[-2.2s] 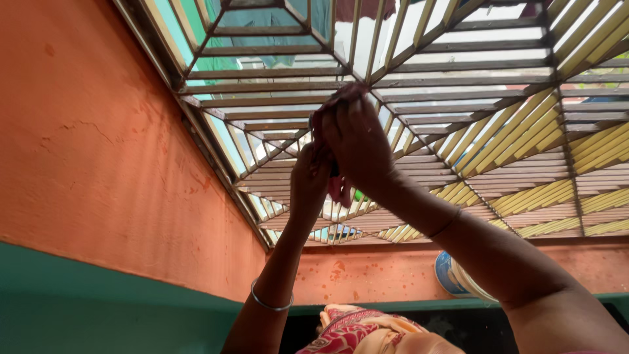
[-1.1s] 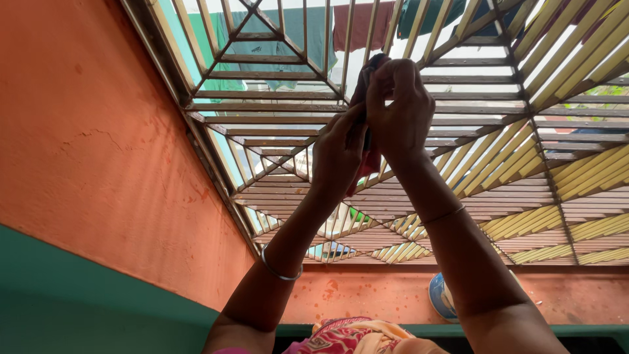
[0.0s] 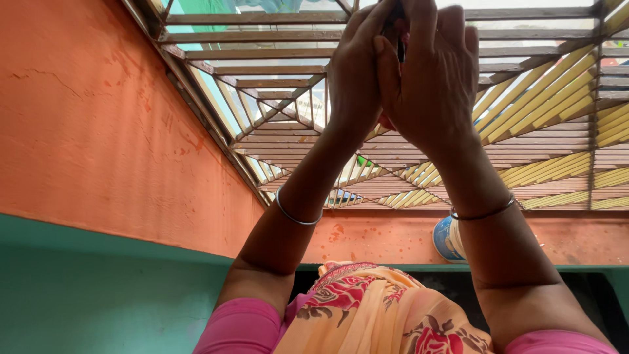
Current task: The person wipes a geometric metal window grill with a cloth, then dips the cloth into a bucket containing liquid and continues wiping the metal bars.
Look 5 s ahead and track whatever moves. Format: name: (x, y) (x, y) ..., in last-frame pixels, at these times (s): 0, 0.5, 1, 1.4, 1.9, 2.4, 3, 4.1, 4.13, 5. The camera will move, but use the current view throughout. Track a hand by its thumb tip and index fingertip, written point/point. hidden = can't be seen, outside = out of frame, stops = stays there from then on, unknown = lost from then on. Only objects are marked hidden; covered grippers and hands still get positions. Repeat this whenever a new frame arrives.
dark red cloth: (395, 44) (394, 30) (409, 74) (408, 63) (411, 113) (407, 132) (413, 92) (408, 75) (408, 74) (400, 103)
left hand: (391, 32)/(391, 1) (390, 75)/(376, 33) (399, 53)/(408, 8) (399, 41)/outside (411, 21)/outside (397, 92)/(386, 48) (395, 31)/(402, 26) (376, 111)/(384, 105) (371, 105)/(378, 99) (387, 68)/(402, 48)
right hand: (384, 41)/outside (411, 7)/outside (432, 38)/outside (412, 18)/outside outside (466, 81)/(468, 49) (492, 20)/(507, 7) outside outside outside

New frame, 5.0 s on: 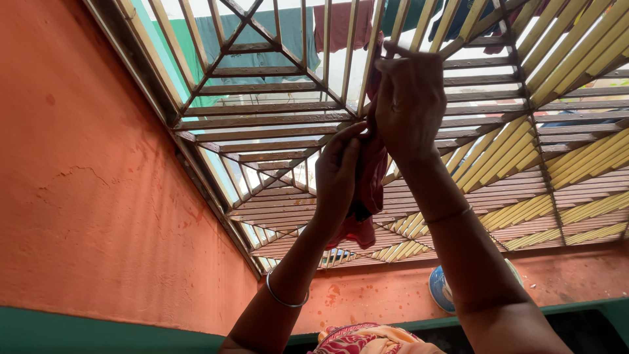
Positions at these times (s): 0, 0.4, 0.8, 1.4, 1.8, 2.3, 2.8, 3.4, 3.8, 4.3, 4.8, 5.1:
dark red cloth: (369, 167) (364, 178) (363, 183) (367, 172) (376, 168) (380, 179) (377, 194) (360, 188) (355, 188) (351, 202) (367, 182) (363, 188)
left hand: (356, 141)/(365, 126) (346, 138)/(354, 123) (341, 138)/(343, 125) (357, 138)/(362, 130) (335, 135)/(337, 125) (348, 132)/(344, 118) (359, 129)/(346, 111) (341, 134)/(342, 119) (336, 133)/(340, 114) (330, 134)/(333, 110) (333, 138)/(334, 117) (341, 156)/(348, 134)
right hand: (383, 61)/(380, 63) (374, 104)/(383, 63) (377, 129)/(390, 91) (370, 140)/(373, 116) (394, 125)/(390, 109) (385, 108)/(380, 86) (371, 116)/(369, 113) (367, 133)/(376, 96) (365, 136)/(372, 92) (364, 149)/(368, 105) (392, 156)/(396, 146) (374, 147)/(392, 129)

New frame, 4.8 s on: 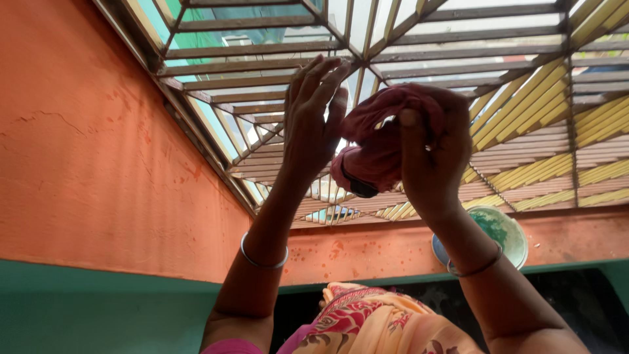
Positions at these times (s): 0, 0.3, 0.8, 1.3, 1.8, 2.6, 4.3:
dark red cloth: (381, 140) (375, 147) (352, 146) (353, 167) (350, 140) (354, 129) (338, 147)
left hand: (341, 90)/(343, 64) (350, 110)/(359, 85) (325, 105)/(325, 81) (340, 94)/(335, 69) (337, 89)/(343, 76) (332, 85)/(339, 74) (317, 98)/(312, 78)
right hand: (413, 109)/(417, 96) (391, 98)/(414, 77) (366, 74)/(366, 41) (366, 61)/(372, 68) (364, 73)/(361, 63) (358, 64)/(362, 58) (337, 82)/(324, 44)

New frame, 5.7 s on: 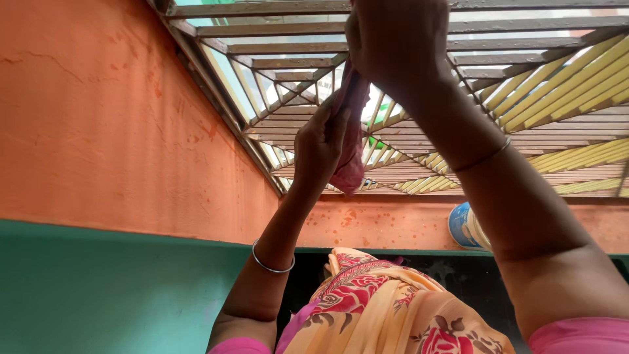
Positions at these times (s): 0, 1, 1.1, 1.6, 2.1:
dark red cloth: (352, 123) (367, 93) (363, 96) (387, 117) (516, 17)
left hand: (349, 113)/(343, 96) (353, 144)/(344, 138) (349, 140)/(340, 137) (325, 151)/(326, 141) outside
right hand: (362, 15)/outside outside outside (495, 33)/outside outside

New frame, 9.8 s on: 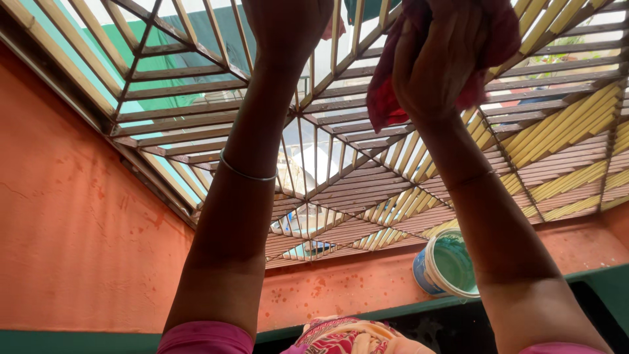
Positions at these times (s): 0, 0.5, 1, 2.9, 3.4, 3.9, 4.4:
dark red cloth: (442, 49) (453, 55) (428, 54) (415, 74) (428, 83) (432, 77) (418, 69)
right hand: (416, 29)/outside (401, 25)/outside (377, 44)/(389, 1) (403, 57)/(419, 22) (397, 77)/(401, 39) (393, 72)/(387, 59) (364, 83)/(372, 61)

